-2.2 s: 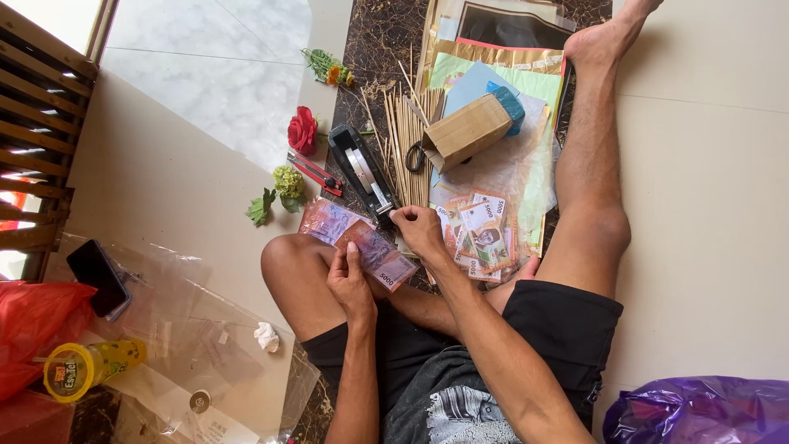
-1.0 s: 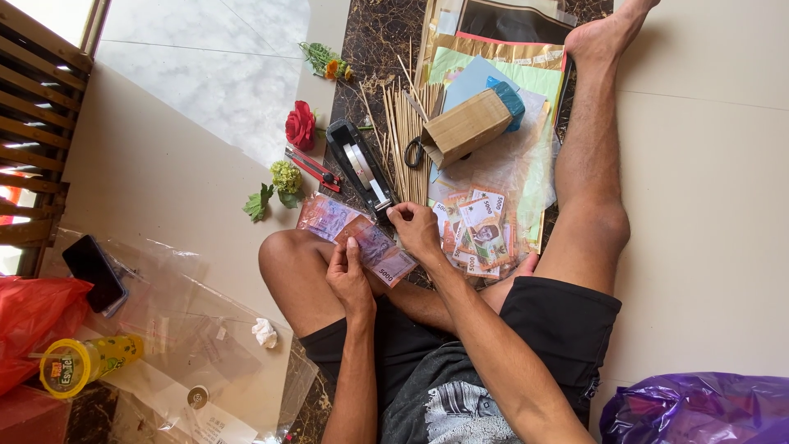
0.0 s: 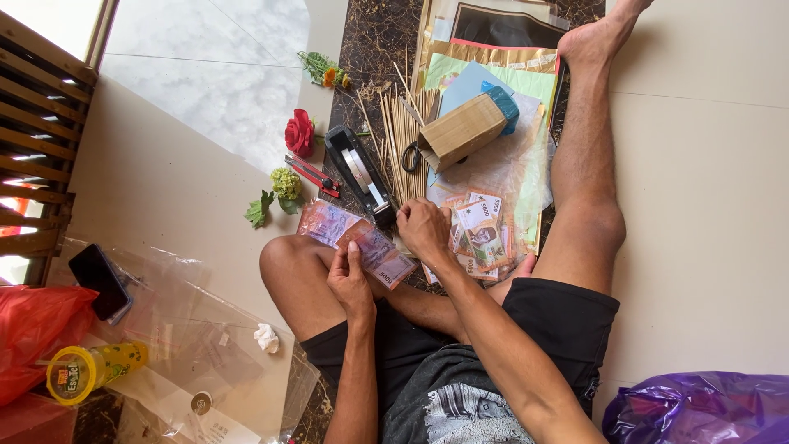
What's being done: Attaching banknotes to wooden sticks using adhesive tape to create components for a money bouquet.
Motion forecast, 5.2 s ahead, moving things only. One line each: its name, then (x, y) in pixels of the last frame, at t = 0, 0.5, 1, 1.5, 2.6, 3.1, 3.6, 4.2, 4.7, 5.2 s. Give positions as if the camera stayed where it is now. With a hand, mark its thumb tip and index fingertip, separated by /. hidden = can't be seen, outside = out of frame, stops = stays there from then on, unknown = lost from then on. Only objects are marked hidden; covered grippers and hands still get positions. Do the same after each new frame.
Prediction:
5000 rupiah banknote in a clear sleeve: (377, 255) (426, 246) (424, 247) (423, 241) (425, 241) (422, 241) (419, 246) (424, 247) stops
left hand: (354, 245)/(358, 241) (415, 244)/(417, 236) (414, 245)/(417, 237) (418, 246)/(420, 238) (421, 247)/(425, 240) (417, 248)/(422, 242) (407, 244)/(413, 243) (413, 243)/(420, 239) stops
right hand: (400, 215)/(402, 219) (427, 246)/(424, 246) (424, 244)/(422, 245) (424, 243)/(423, 248) (423, 243)/(422, 248) (424, 243)/(423, 249) (424, 254)/(433, 265) (421, 253)/(433, 265) (422, 248)/(435, 264) (424, 246)/(437, 261)

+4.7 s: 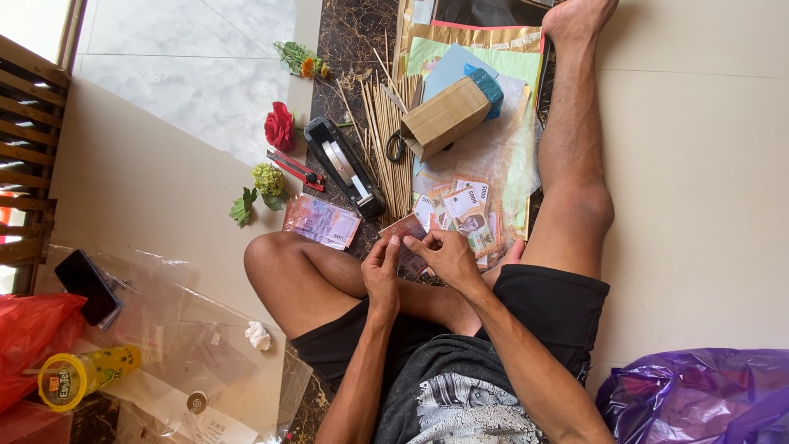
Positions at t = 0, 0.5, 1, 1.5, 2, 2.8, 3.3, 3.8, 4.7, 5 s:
5000 rupiah banknote in a clear sleeve: (407, 241) (409, 243) (400, 244) (282, 197) (318, 220) (325, 223) stops
5000 rupiah banknote in a clear sleeve: (469, 220) (469, 220) (469, 220) (469, 220) (469, 220) (469, 220) (469, 220) (470, 223) (440, 228) (434, 241)
left hand: (400, 235)/(405, 233) (397, 238)/(405, 233) (381, 236)/(387, 229) (269, 203)/(267, 195) (281, 212)/(282, 209) (288, 207)/(285, 196) outside/(627, 437) (490, 305)/(504, 314) (433, 236)/(435, 227) (431, 237)/(429, 237)
right hand: (405, 241)/(420, 256) (408, 238)/(423, 252) (417, 237)/(427, 250) (429, 235)/(433, 243) (456, 216)/(458, 226) (478, 220)/(486, 215) (465, 234)/(488, 204) (476, 226)/(484, 214) (453, 229)/(459, 221) (474, 205)/(468, 214)

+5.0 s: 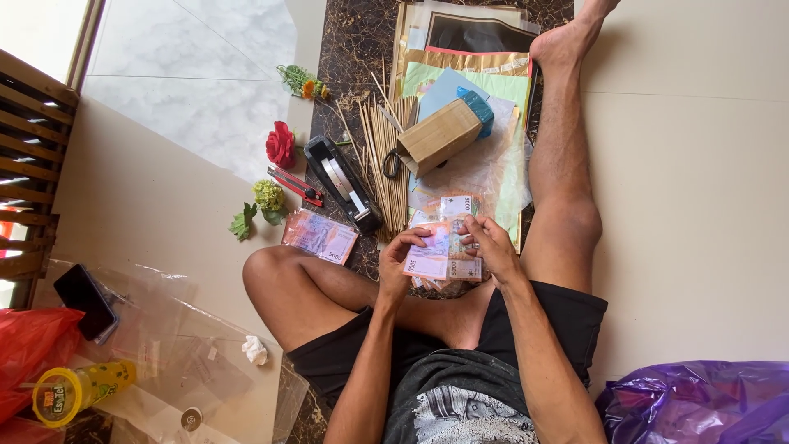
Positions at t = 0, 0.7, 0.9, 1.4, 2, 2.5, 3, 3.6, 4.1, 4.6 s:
5000 rupiah banknote in a clear sleeve: (429, 249) (434, 268) (434, 267) (439, 271) (426, 278) (434, 269) (430, 266) (434, 258) (435, 260) (444, 270)
left hand: (427, 247)/(425, 247) (426, 240)/(431, 237) (423, 238)/(427, 236) (429, 239)/(427, 229) (421, 241)/(423, 238) (422, 238)/(416, 219) (432, 240)/(425, 229) stops
right hand: (468, 216)/(463, 225) (440, 237)/(441, 230) (438, 238)/(438, 232) (441, 233)/(442, 225) (446, 227)/(437, 229) (447, 229)/(443, 224) (437, 242)/(445, 235) (440, 248)/(442, 243) (443, 237)/(456, 212) (440, 237)/(439, 226)

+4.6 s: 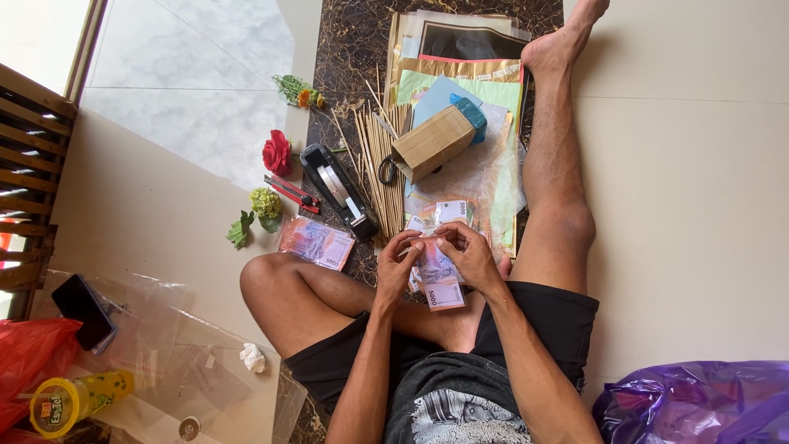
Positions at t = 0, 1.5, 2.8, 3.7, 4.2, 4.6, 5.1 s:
5000 rupiah banknote in a clear sleeve: (439, 273) (432, 269) (429, 274) (429, 275) (433, 268) (430, 270) (393, 258)
left hand: (426, 245)/(422, 232) (427, 245)/(432, 242) (419, 244)/(431, 245) (415, 244)/(424, 249) (427, 251)/(429, 245) (423, 248)/(428, 249) (374, 240)/(381, 240)
right hand: (436, 240)/(434, 229) (440, 240)/(439, 238) (435, 248)/(436, 244) (443, 246)/(443, 243) (447, 241)/(449, 238) (439, 247)/(441, 242) (454, 236)/(455, 233)

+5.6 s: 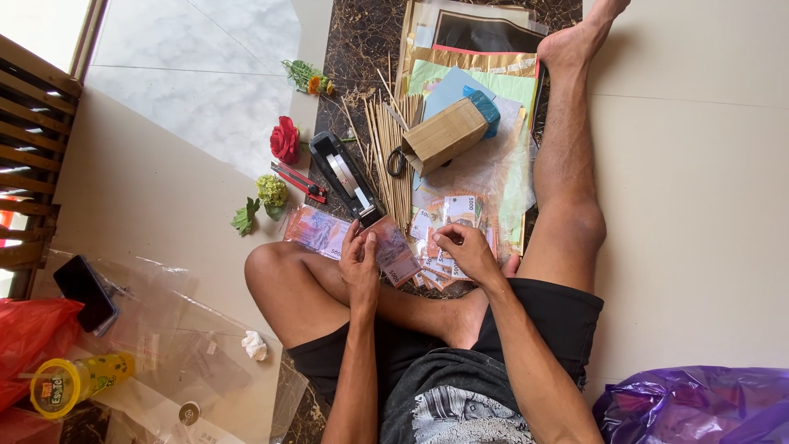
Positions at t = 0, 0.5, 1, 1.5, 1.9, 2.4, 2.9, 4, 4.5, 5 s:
5000 rupiah banknote in a clear sleeve: (319, 232) (319, 232) (325, 231) (415, 270) (434, 277) (438, 285) (443, 293) (438, 287) (444, 291) (441, 283)
5000 rupiah banknote in a clear sleeve: (393, 252) (397, 267) (446, 261) (460, 243) stops
left hand: (372, 236)/(374, 234) (378, 245)/(382, 243) (284, 223)/(286, 220) (401, 274)/(407, 266) (426, 279)/(431, 270) (435, 279)/(436, 274) (444, 287)/(441, 283) (441, 288)/(442, 287) (439, 299)/(440, 296) (442, 293)/(441, 289)
right hand: (434, 238)/(434, 234) (401, 247)/(399, 243) (453, 226)/(459, 217) (429, 264)/(428, 260) (447, 269)/(447, 266) (449, 279)/(446, 276) (451, 285)/(457, 289) (452, 277)/(456, 287) (469, 258)/(467, 261) (475, 260)/(462, 253)

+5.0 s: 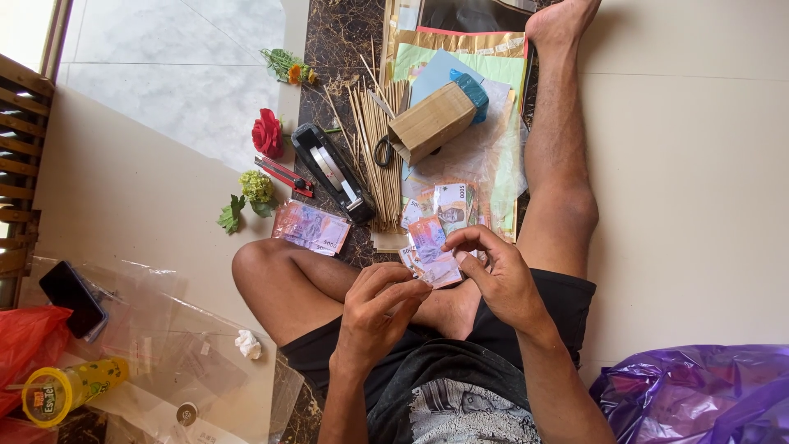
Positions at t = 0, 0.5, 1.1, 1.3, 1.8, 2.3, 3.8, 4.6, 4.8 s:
5000 rupiah banknote in a clear sleeve: (427, 279) (426, 279) (412, 280) (417, 290) (423, 306) (420, 290) (423, 272) (419, 270) (415, 268)
left hand: (425, 290)/(424, 287) (425, 289)/(424, 284) (397, 267)/(397, 264) (397, 271)/(391, 250) (412, 289)/(418, 283) (405, 284)/(417, 269) (421, 282)/(420, 274) (419, 283)/(418, 277) (408, 278)/(413, 267)
right hand: (459, 254)/(446, 248) (459, 259)/(450, 264) (439, 291)/(435, 251) (430, 280)/(427, 263) (438, 298)/(431, 269) (445, 281)/(446, 278) (442, 274)/(439, 295) (430, 276)/(429, 283) (435, 275)/(436, 279)

